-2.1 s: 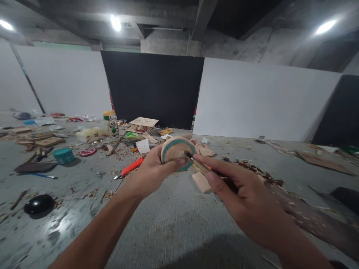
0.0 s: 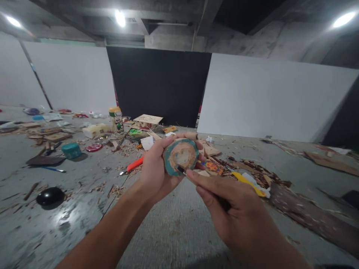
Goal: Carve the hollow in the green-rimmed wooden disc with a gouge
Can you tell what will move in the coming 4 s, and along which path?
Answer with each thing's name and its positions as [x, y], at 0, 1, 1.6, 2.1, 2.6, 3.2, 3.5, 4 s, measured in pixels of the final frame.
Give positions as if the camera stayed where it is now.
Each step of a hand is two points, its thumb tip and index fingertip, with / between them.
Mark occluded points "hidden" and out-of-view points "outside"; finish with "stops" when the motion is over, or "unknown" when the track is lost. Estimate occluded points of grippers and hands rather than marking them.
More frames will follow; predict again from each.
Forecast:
green-rimmed wooden disc: [181, 157] [180, 156] [181, 156] [181, 156] [174, 155] [173, 158] [171, 159] [180, 158]
wooden-handled carving gouge: [196, 182] [193, 180] [193, 181] [198, 186] [193, 187] [190, 188] [190, 188] [199, 187]
left hand: [176, 136]/[197, 131] [176, 138]/[193, 130] [176, 139]/[191, 134] [169, 137]/[189, 134] [161, 140]/[187, 131] [166, 147]/[186, 136] [166, 150]/[176, 137] [167, 140]/[190, 135]
right hand: [202, 187]/[183, 174] [193, 187]/[178, 174] [188, 187]/[179, 174] [203, 179]/[186, 173] [196, 181]/[181, 175] [190, 193]/[177, 180] [187, 188]/[176, 175] [201, 187]/[185, 177]

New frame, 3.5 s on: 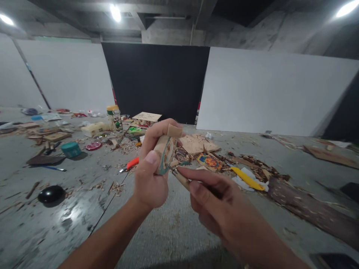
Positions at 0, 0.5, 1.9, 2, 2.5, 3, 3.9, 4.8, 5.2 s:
green-rimmed wooden disc: [165, 154] [176, 154] [167, 152] [168, 152] [167, 148] [167, 152] [171, 148] [171, 149] [173, 152]
wooden-handled carving gouge: [186, 183] [195, 182] [187, 179] [186, 179] [193, 179] [188, 177] [190, 173] [187, 173] [187, 173]
left hand: [161, 146]/[170, 132] [162, 136]/[185, 130] [162, 139]/[180, 130] [161, 140]/[178, 129] [150, 132]/[176, 126] [157, 141]/[180, 131] [161, 130]/[179, 127] [167, 133]/[180, 131] [169, 134]/[186, 129]
right hand: [183, 183]/[172, 171] [198, 181]/[181, 173] [187, 175]/[173, 169] [187, 177]/[174, 169] [197, 183]/[179, 171] [189, 175]/[174, 168] [192, 182]/[176, 170] [190, 179]/[185, 186] [195, 180]/[184, 173]

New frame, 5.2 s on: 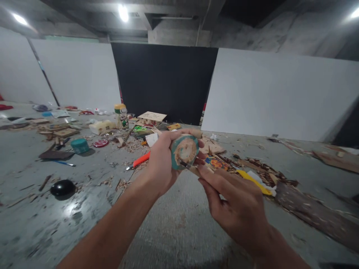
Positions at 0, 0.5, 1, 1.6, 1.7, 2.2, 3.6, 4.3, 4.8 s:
left hand: [181, 134]/[199, 129] [181, 133]/[198, 128] [181, 133]/[195, 132] [181, 134]/[195, 132] [184, 134]/[196, 134] [180, 134]/[191, 132] [178, 135]/[191, 132] [177, 132]/[191, 131] [180, 134]/[195, 133]
right hand: [205, 181]/[195, 173] [200, 180]/[196, 183] [197, 177]/[194, 183] [197, 179]/[194, 187] [198, 181]/[194, 185] [196, 180]/[194, 186] [195, 180]/[194, 186] [201, 182]/[194, 181] [201, 183]/[195, 187]

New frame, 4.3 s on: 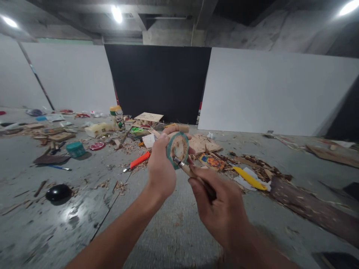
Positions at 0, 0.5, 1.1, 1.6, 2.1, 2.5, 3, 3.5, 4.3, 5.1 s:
green-rimmed wooden disc: [177, 149] [178, 151] [178, 150] [180, 152] [176, 150] [181, 152] [182, 152] [175, 151] [173, 152] [192, 157]
wooden-handled carving gouge: [192, 174] [191, 174] [192, 175] [193, 173] [197, 172] [196, 170] [198, 174] [189, 181] [186, 181] [214, 158]
left hand: [169, 133]/[183, 131] [172, 134]/[187, 133] [171, 135]/[185, 133] [171, 135]/[187, 132] [160, 134]/[179, 127] [168, 134]/[188, 124] [168, 136]/[191, 122] [162, 140]/[181, 129] [158, 144]/[174, 135] [180, 135]/[196, 134]
right hand: [194, 180]/[187, 180] [194, 181]/[188, 185] [192, 179]/[193, 189] [195, 182]/[188, 183] [197, 177]/[192, 173] [205, 178]/[191, 167] [205, 183]/[189, 169] [192, 189]/[180, 181] [187, 187]/[181, 186] [197, 158]/[202, 161]

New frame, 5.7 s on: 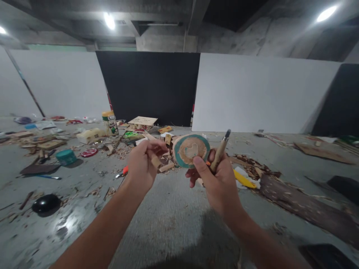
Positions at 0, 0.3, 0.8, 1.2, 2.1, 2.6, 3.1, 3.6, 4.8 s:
green-rimmed wooden disc: [191, 151] [191, 150] [192, 150] [210, 141] [196, 179] [196, 181] [189, 177] [173, 159] [175, 161]
wooden-handled carving gouge: [219, 154] [220, 154] [221, 153] [236, 145] [227, 157] [228, 161] [231, 152] [212, 164] [201, 164]
left hand: [155, 146]/[158, 148] [163, 156]/[159, 146] [171, 159]/[170, 153] [179, 153]/[190, 135] [195, 204]/[200, 147] [196, 202]/[204, 149] [190, 181]/[206, 145] [162, 137]/[190, 144] [170, 139]/[188, 144]
right hand: [193, 154]/[208, 160] [194, 154]/[209, 160] [196, 152]/[211, 158] [210, 146]/[224, 154] [209, 153]/[206, 154] [208, 158]/[205, 163] [210, 149]/[209, 153] [200, 167]/[203, 178] [202, 167]/[190, 157]

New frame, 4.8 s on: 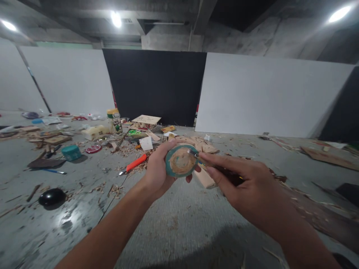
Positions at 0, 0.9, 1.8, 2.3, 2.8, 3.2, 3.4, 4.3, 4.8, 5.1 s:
green-rimmed wooden disc: [182, 161] [178, 160] [178, 158] [173, 153] [171, 153] [168, 155] [168, 155] [166, 152] [173, 156] [168, 155]
wooden-handled carving gouge: [208, 164] [201, 164] [190, 174] [195, 173] [181, 183] [179, 186] [180, 186] [186, 177] [181, 185] [179, 186]
left hand: [177, 139]/[195, 144] [176, 137]/[190, 150] [173, 143]/[184, 142] [160, 141]/[176, 137] [157, 145]/[169, 133] [158, 153]/[165, 134] [160, 154]/[165, 133] [154, 147]/[162, 137] [158, 144]/[170, 140] [155, 149]/[163, 143]
right hand: [209, 168]/[196, 157] [203, 167]/[191, 157] [193, 180]/[178, 164] [195, 167]/[181, 154] [182, 183]/[167, 169] [180, 186]/[167, 173] [178, 188]/[165, 173] [187, 173]/[175, 161] [181, 180]/[167, 171] [178, 186]/[167, 174]

